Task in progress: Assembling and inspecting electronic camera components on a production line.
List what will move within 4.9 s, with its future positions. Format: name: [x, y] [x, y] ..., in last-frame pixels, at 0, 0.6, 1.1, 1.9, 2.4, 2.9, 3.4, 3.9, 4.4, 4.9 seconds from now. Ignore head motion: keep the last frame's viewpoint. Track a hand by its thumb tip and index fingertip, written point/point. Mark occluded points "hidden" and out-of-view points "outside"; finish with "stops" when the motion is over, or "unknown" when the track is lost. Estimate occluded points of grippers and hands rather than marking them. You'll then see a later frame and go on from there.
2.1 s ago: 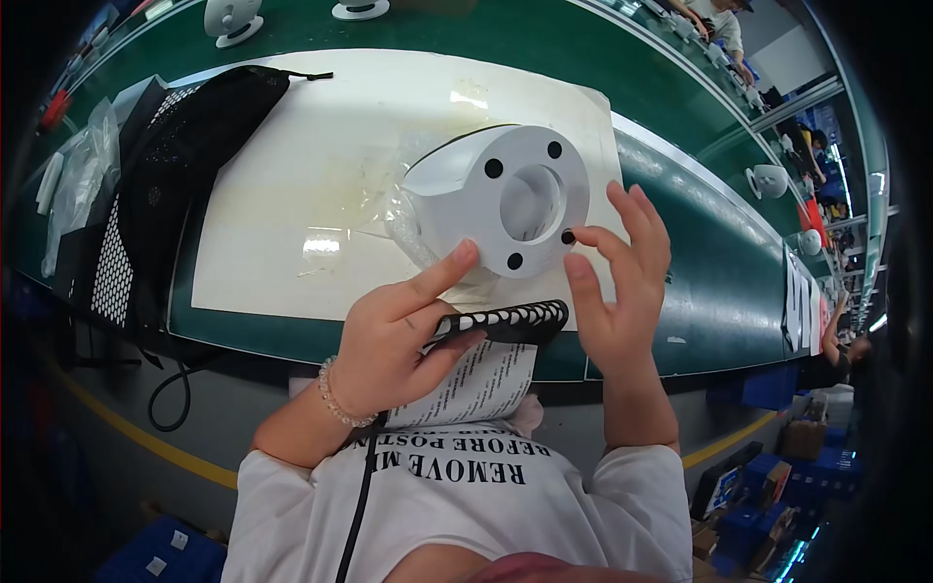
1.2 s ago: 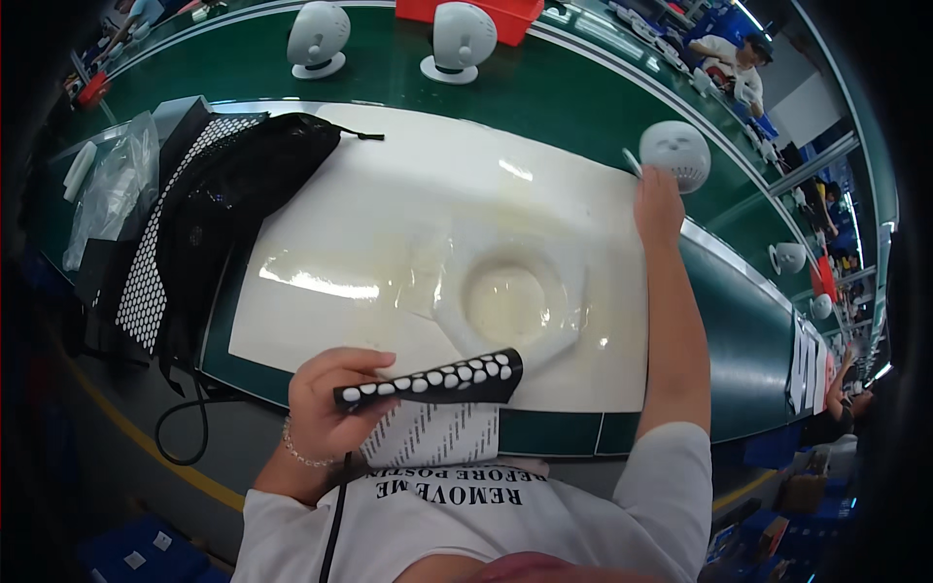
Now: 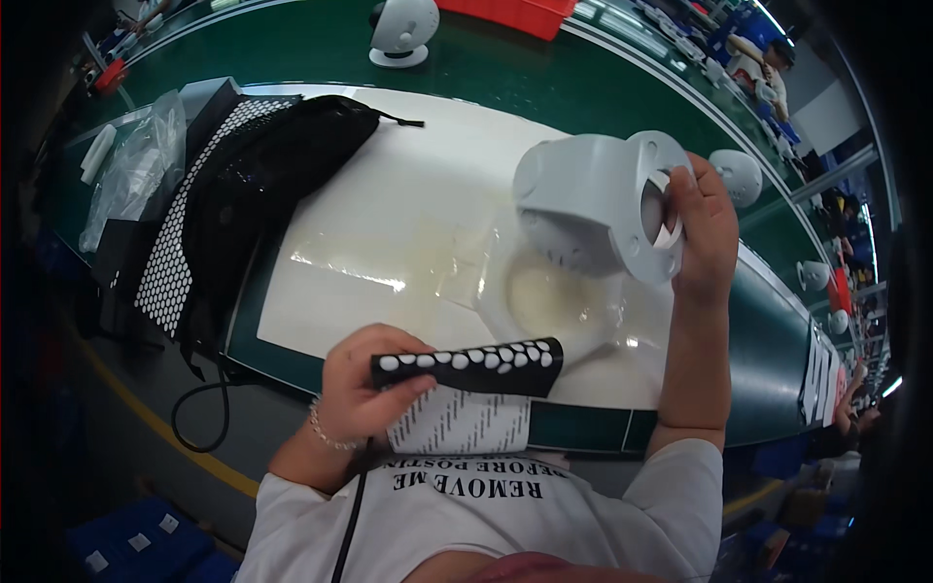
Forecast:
black adhesive pad sheet with white printed backing: [464, 382] [506, 417] [523, 408] [509, 411] [526, 399] [554, 408] [551, 414] [547, 413] stops
white round device with ring base: [601, 204] [600, 305] [600, 305] [600, 305] [600, 305] [601, 303] [591, 307] [582, 307] stops
left hand: [427, 379]/[423, 357] [462, 404]/[451, 380] [464, 410]/[457, 398] [442, 403]/[440, 375] [473, 405]/[477, 375] [516, 400]/[532, 381] [520, 405]/[532, 389] [517, 404]/[531, 386] [514, 403]/[535, 380] [517, 402]/[536, 379]
right hand: [670, 170]/[657, 154] [582, 422]/[596, 370] [595, 399]/[631, 342] [611, 389]/[680, 420] [650, 352]/[746, 351] [671, 288]/[724, 205] [625, 268]/[660, 188] [623, 323]/[635, 279] [593, 356]/[599, 353] [600, 363]/[589, 349]

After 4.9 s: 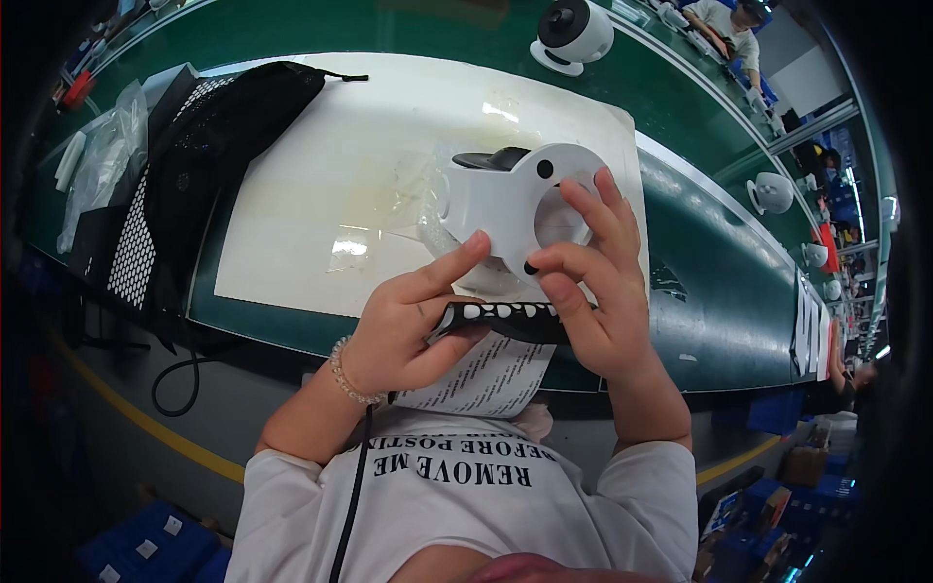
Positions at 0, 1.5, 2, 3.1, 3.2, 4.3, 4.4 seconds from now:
black adhesive pad sheet with white printed backing: [496, 343] [505, 334] [507, 334] [516, 352] [514, 350] [500, 332] [496, 333]
white round device with ring base: [518, 213] [535, 214] [536, 214] [608, 47] [599, 48] [652, 60] [652, 60]
white round device with ring base: [573, 35] [573, 35] [573, 35] [573, 35] [573, 35] [544, 189] [527, 190]
left hand: [468, 333]/[485, 305] [468, 328]/[475, 303] [468, 326]/[468, 306] [455, 362]/[482, 337] [453, 364]/[476, 337] [457, 335]/[470, 294] [453, 331]/[466, 293]
right hand: [548, 277]/[535, 264] [595, 270]/[598, 267] [599, 265]/[596, 258] [577, 83]/[578, 71] [571, 88]/[574, 83] [623, 134]/[610, 94] [590, 139]/[577, 99]

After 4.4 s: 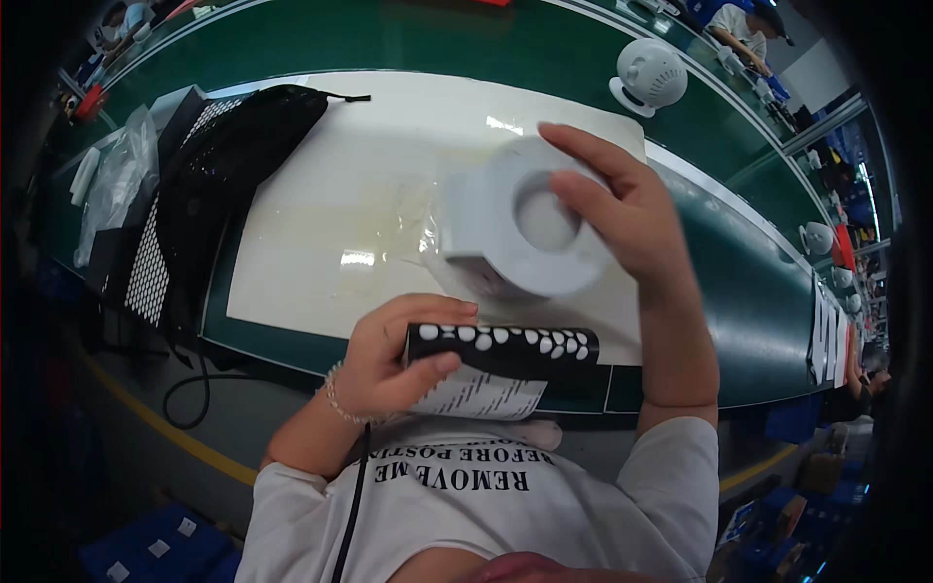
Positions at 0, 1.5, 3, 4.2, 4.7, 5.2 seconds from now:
black adhesive pad sheet with white printed backing: [496, 361] [487, 367] [512, 367] [513, 370] [516, 370] [508, 370]
white round device with ring base: [525, 219] [521, 232] [527, 240] [527, 245] [522, 246] [504, 249]
left hand: [453, 359]/[466, 321] [456, 368]/[432, 361] [476, 357]/[468, 330] [478, 358]/[474, 331] stops
right hand: [588, 163]/[575, 119] [548, 343]/[564, 325] [604, 191]/[653, 103] [579, 239]/[638, 175] [569, 208]/[614, 115] [558, 239]/[538, 207]

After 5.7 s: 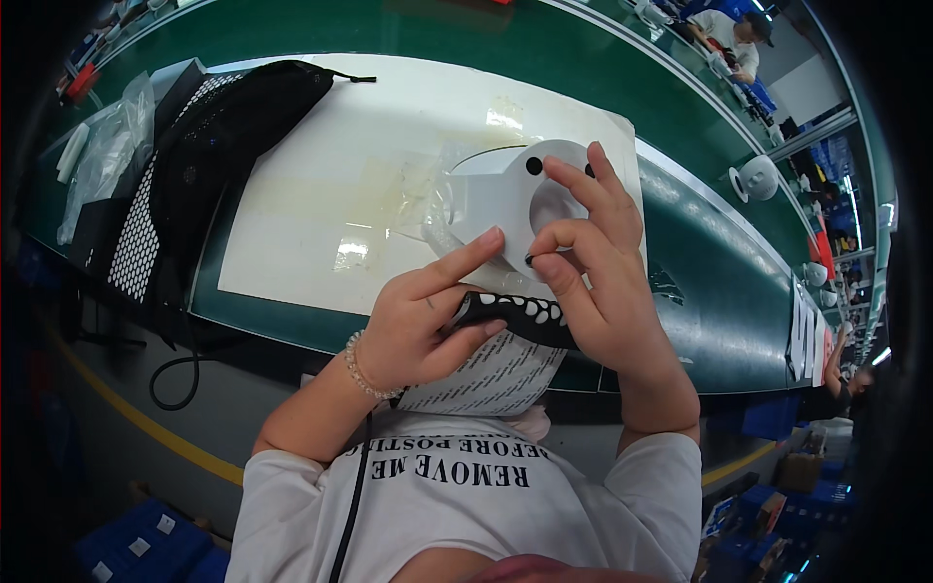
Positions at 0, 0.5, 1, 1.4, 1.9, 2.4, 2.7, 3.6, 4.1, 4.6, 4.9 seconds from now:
black adhesive pad sheet with white printed backing: [503, 338] [500, 340] [483, 344] [502, 343] [512, 338] [515, 347] [516, 344] [532, 353] [482, 262] [478, 227] [478, 234]
white round device with ring base: [518, 211] [522, 218] [528, 214] [530, 215] [543, 208] [544, 215] [542, 206] [626, 50] [753, 100] stops
left hand: [488, 326]/[483, 304] [492, 326]/[486, 306] [484, 322]/[483, 305] [484, 322]/[473, 310] [486, 320]/[477, 306] [479, 331]/[475, 308] [478, 334]/[476, 314] [477, 357]/[488, 333] [490, 178]/[474, 158] [459, 128]/[462, 121] [462, 133]/[464, 130]
right hand: [548, 255]/[550, 253] [531, 318]/[545, 264] [521, 314]/[520, 297] [581, 288]/[586, 285] [598, 275]/[600, 252] [588, 257]/[578, 209] [583, 253]/[574, 218] [591, 98]/[594, 97] [595, 123]/[588, 108] [557, 145]/[549, 127] [536, 167]/[541, 141]

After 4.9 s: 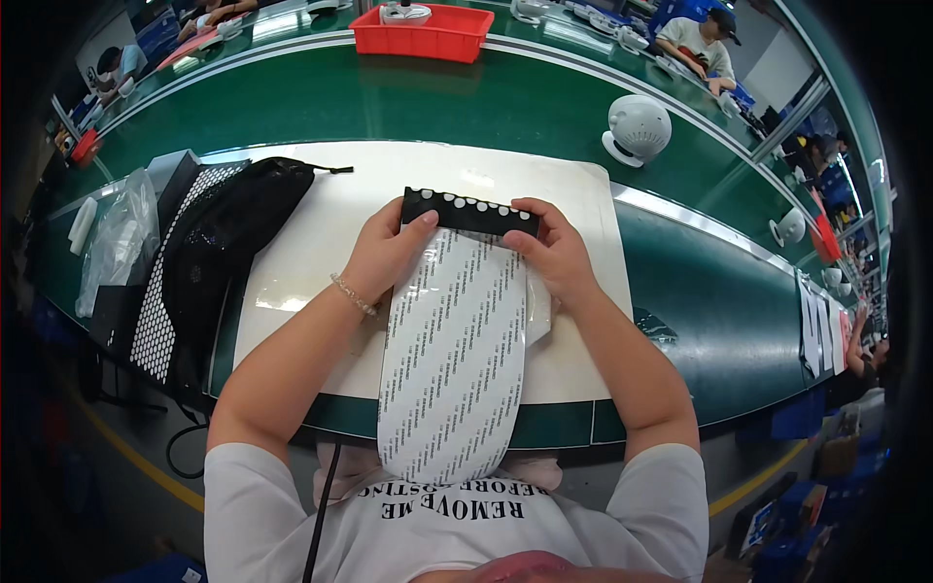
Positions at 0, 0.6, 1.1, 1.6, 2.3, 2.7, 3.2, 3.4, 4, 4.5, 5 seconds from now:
left hand: [433, 216]/[437, 210] [432, 226]/[425, 196] [433, 225]/[429, 203] [440, 227]/[430, 203] [444, 231]/[434, 204] stops

